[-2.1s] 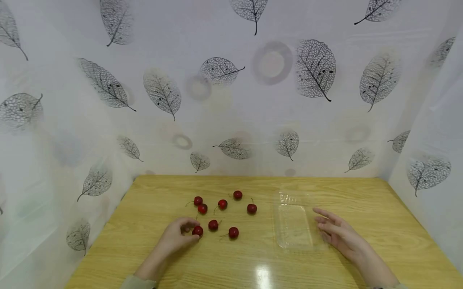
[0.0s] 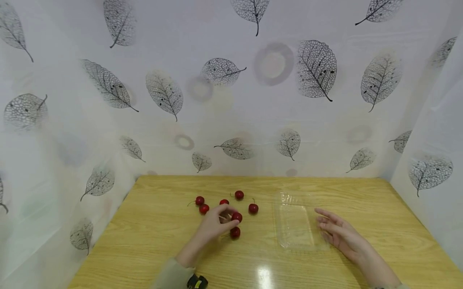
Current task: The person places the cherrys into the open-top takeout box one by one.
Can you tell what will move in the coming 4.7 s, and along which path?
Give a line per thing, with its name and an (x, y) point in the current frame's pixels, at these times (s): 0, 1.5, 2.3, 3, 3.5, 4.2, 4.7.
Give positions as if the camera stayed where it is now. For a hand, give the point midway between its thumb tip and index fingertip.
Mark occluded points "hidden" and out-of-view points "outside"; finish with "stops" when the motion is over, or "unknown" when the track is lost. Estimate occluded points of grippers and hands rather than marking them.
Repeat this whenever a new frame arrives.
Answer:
dark red cherry: (237, 218) (281, 212) (292, 226) (292, 232) (288, 234) (290, 238) (290, 238)
left hand: (238, 218) (282, 213) (295, 228) (294, 234) (294, 235) (295, 230) (292, 223)

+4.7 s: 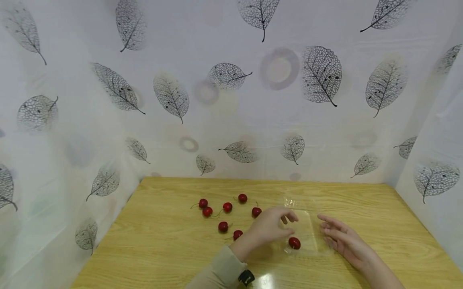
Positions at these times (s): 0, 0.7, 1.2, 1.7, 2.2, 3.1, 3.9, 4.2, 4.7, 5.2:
left hand: (296, 227) (271, 209) (249, 199) (229, 195) (214, 194) (201, 196) (201, 200) stops

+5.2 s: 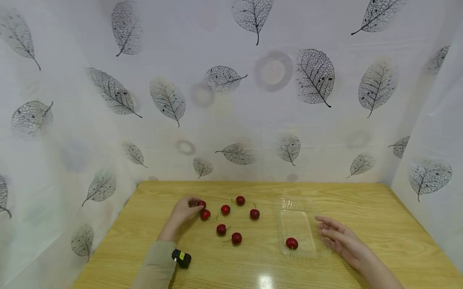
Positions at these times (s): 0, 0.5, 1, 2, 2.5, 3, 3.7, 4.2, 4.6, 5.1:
dark red cherry: (201, 206) (204, 203) (213, 201) (232, 202) (247, 208) (258, 212) (274, 217) (283, 218) (289, 219) (295, 224)
left hand: (201, 205) (204, 202) (213, 202) (233, 203) (248, 209) (259, 214) (276, 218) (284, 219) (291, 220) (297, 225)

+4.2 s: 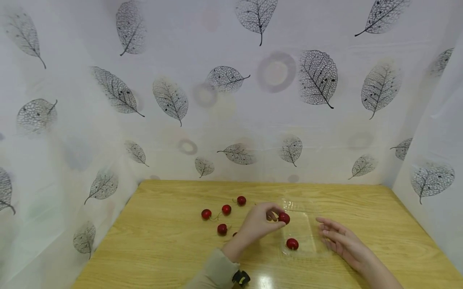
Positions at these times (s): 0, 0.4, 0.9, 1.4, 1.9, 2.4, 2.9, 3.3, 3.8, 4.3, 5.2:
dark red cherry: (284, 218) (291, 220) (296, 224) (296, 229) stops
left hand: (285, 220) (292, 221) (298, 226) (298, 231) (299, 235) (299, 233) (298, 228) (296, 225) (291, 220) (283, 215) (260, 206)

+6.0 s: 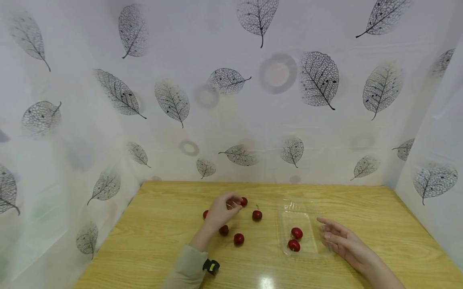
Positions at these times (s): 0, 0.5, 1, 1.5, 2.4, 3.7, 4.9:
bright red cherry: (206, 214) (206, 214) (206, 214) (206, 214) (208, 214) (209, 213) (215, 210)
left hand: (241, 205) (228, 205) (216, 206) (209, 209) (208, 215) (208, 214) (216, 212)

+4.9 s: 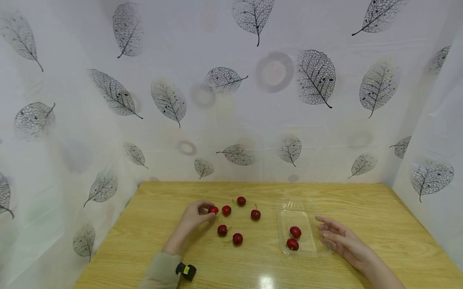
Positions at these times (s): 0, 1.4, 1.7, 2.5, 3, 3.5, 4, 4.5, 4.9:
bright red cherry: (213, 210) (238, 210) (246, 210) (262, 210) (272, 209) (281, 212) (292, 218) (298, 224) (302, 231)
left hand: (214, 212) (240, 210) (248, 211) (264, 212) (274, 211) (283, 213) (293, 219) (300, 226) (303, 232)

